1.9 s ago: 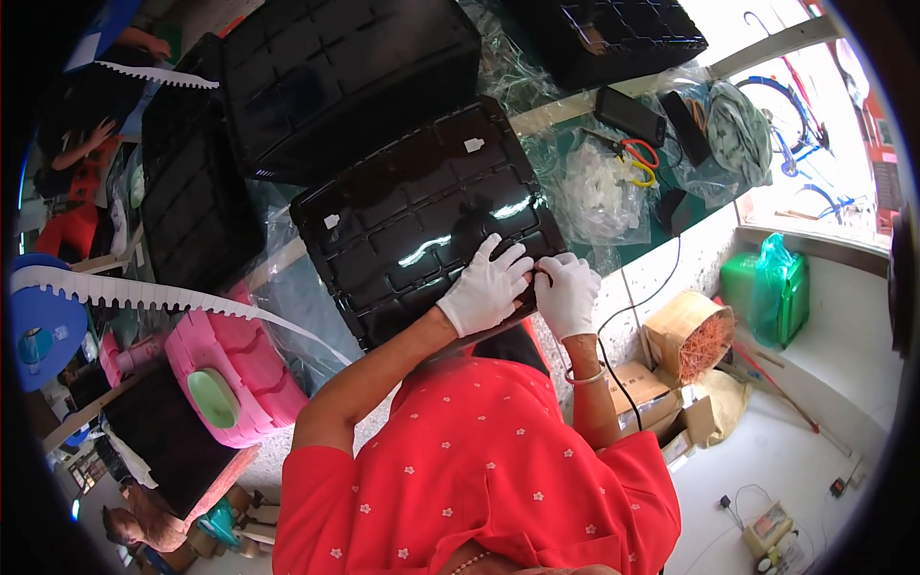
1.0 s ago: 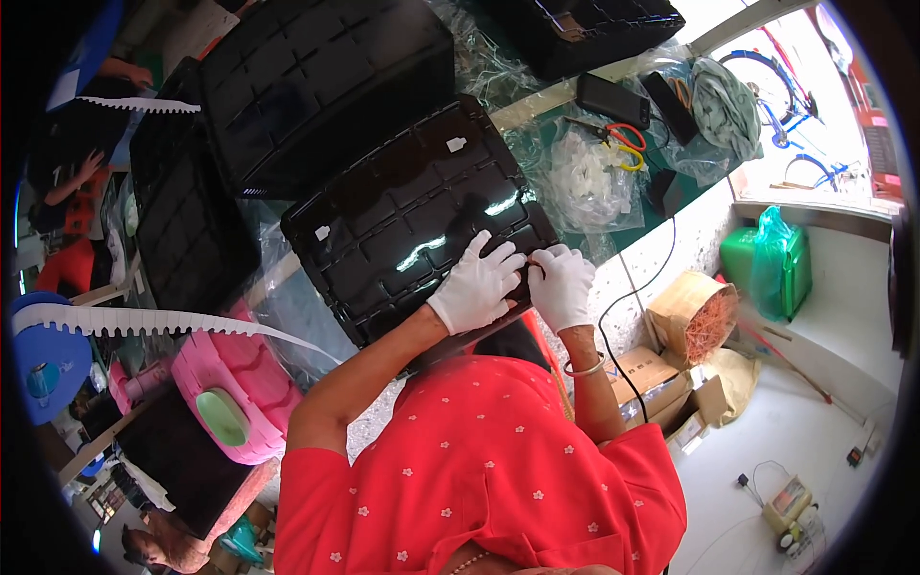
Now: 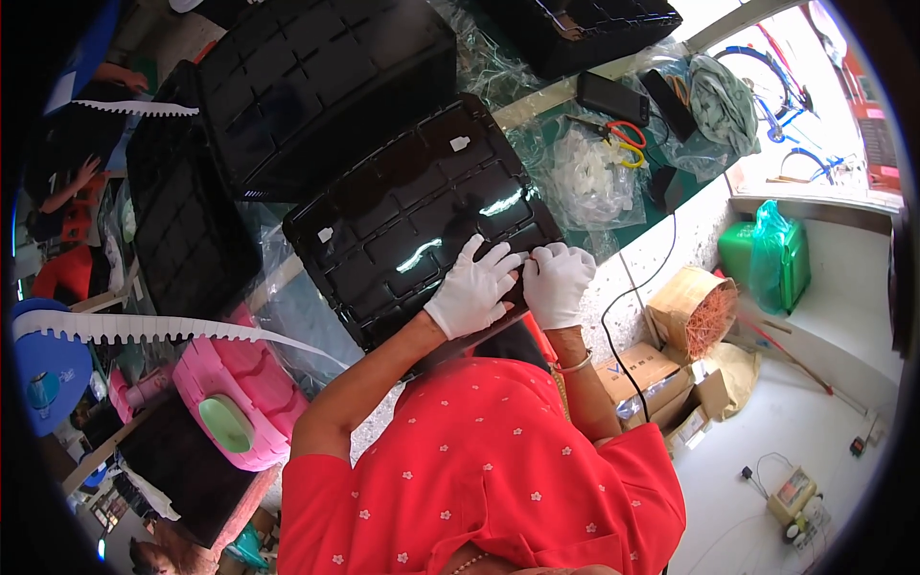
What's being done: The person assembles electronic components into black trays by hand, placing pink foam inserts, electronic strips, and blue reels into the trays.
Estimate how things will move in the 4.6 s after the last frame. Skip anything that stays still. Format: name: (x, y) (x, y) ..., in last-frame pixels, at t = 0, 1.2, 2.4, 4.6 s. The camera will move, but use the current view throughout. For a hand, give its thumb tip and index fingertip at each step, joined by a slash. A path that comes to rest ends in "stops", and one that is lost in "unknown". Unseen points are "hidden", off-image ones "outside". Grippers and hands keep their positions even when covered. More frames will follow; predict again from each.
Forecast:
left hand: (508, 306)/(510, 276) (480, 290)/(485, 277) (473, 195)/(464, 162) (494, 178)/(483, 152)
right hand: (531, 257)/(537, 260) (610, 176)/(613, 168) (476, 145)/(476, 140) (492, 123)/(495, 122)

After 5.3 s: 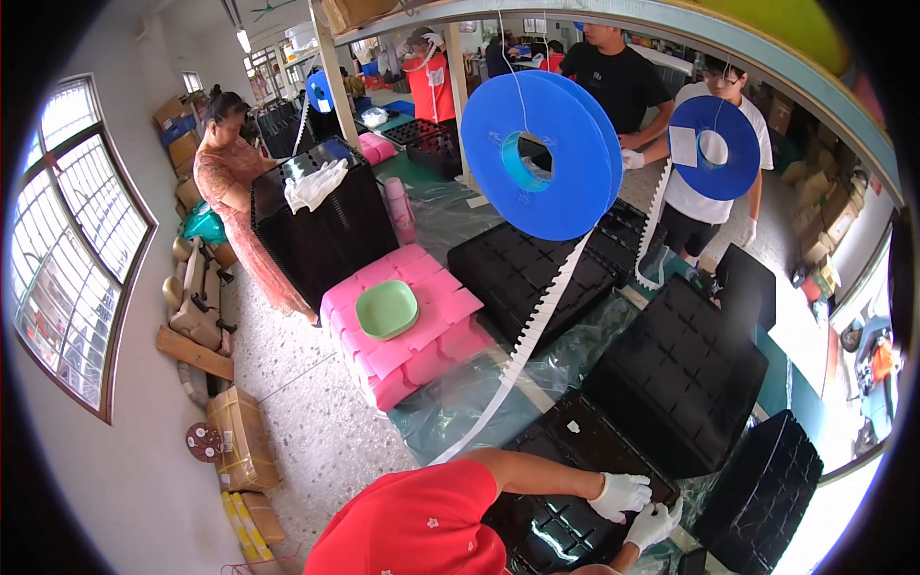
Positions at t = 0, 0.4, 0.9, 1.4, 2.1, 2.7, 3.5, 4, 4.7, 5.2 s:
left hand: (617, 524)/(634, 510) (618, 525)/(635, 509) (615, 529)/(630, 513) (613, 528)/(627, 515) (609, 532)/(632, 516) (567, 542)/(593, 528) (472, 352)/(461, 328) (465, 360)/(463, 342) (600, 521)/(620, 506) (616, 516)/(631, 502)

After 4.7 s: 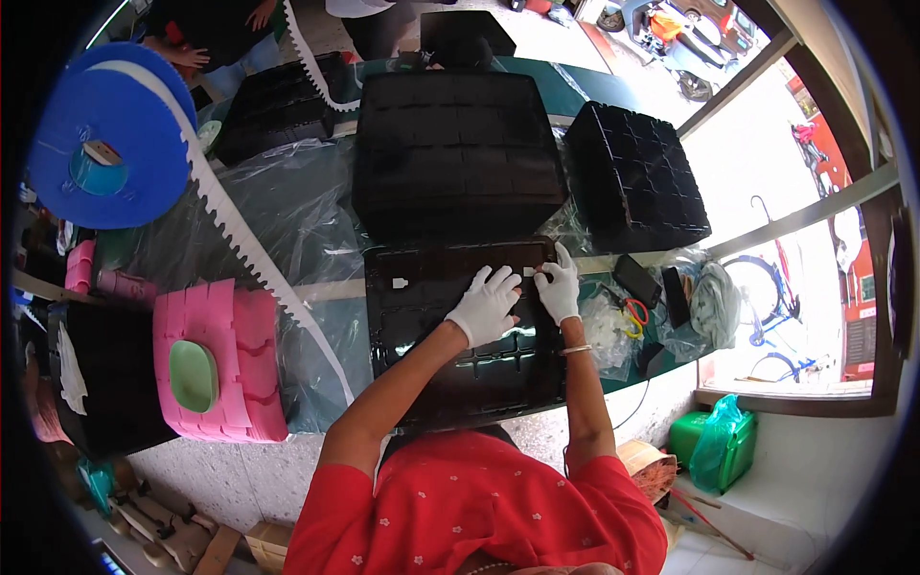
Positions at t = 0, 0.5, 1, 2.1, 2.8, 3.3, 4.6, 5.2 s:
small white adhesive backing tab: (529, 272) hidden hidden hidden hidden hidden (533, 269) (577, 305)
left hand: (514, 320)/(515, 293) (522, 302)/(521, 280) (513, 307)/(515, 284) (511, 305)/(514, 282) (512, 300)/(518, 279) (510, 306)/(518, 283) (508, 306)/(508, 287) (497, 306)/(500, 285)
right hand: (540, 275)/(540, 269) (534, 274)/(538, 268) (533, 271)/(535, 268) (531, 275)/(533, 272) (533, 271)/(534, 271) (533, 274)/(533, 272) (530, 270)/(532, 271) (575, 309)/(576, 309)

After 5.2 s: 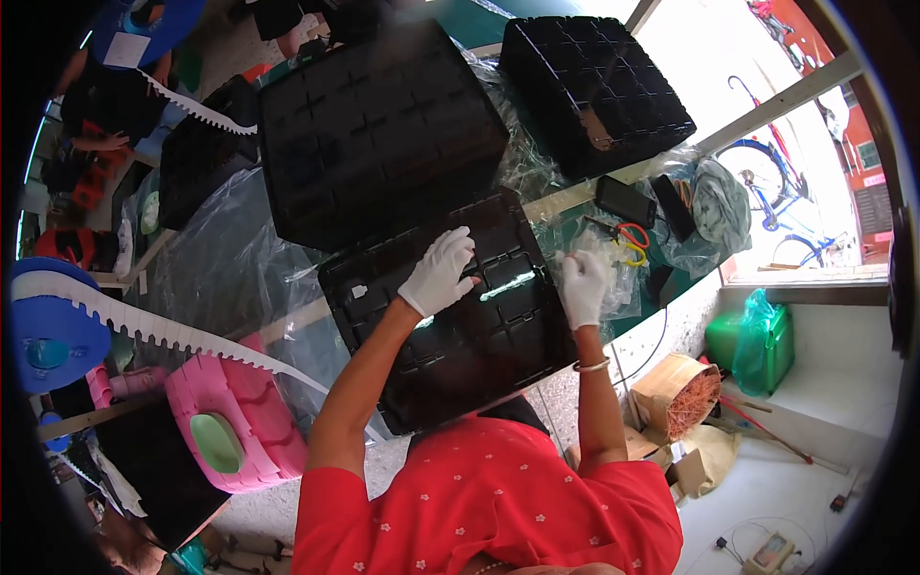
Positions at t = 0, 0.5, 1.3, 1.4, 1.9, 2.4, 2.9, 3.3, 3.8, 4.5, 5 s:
left hand: (476, 280)/(471, 257) (394, 319)/(386, 305) (383, 319)/(377, 300) (384, 319)/(378, 299) (385, 316)/(381, 292) (386, 317)/(381, 296) (384, 320)/(378, 296) (381, 320)/(375, 297) (366, 314)/(365, 301) (360, 346)/(356, 331) (314, 456)/(302, 450)
right hand: (565, 258)/(566, 257) (591, 259)/(592, 242) (395, 283)/(395, 273) (395, 282)/(395, 274) (392, 276)/(397, 271) (395, 273)/(399, 272) (391, 276)/(396, 272) (386, 276)/(393, 274) (389, 296)/(392, 295) (610, 263)/(612, 264) (460, 308)/(433, 302)

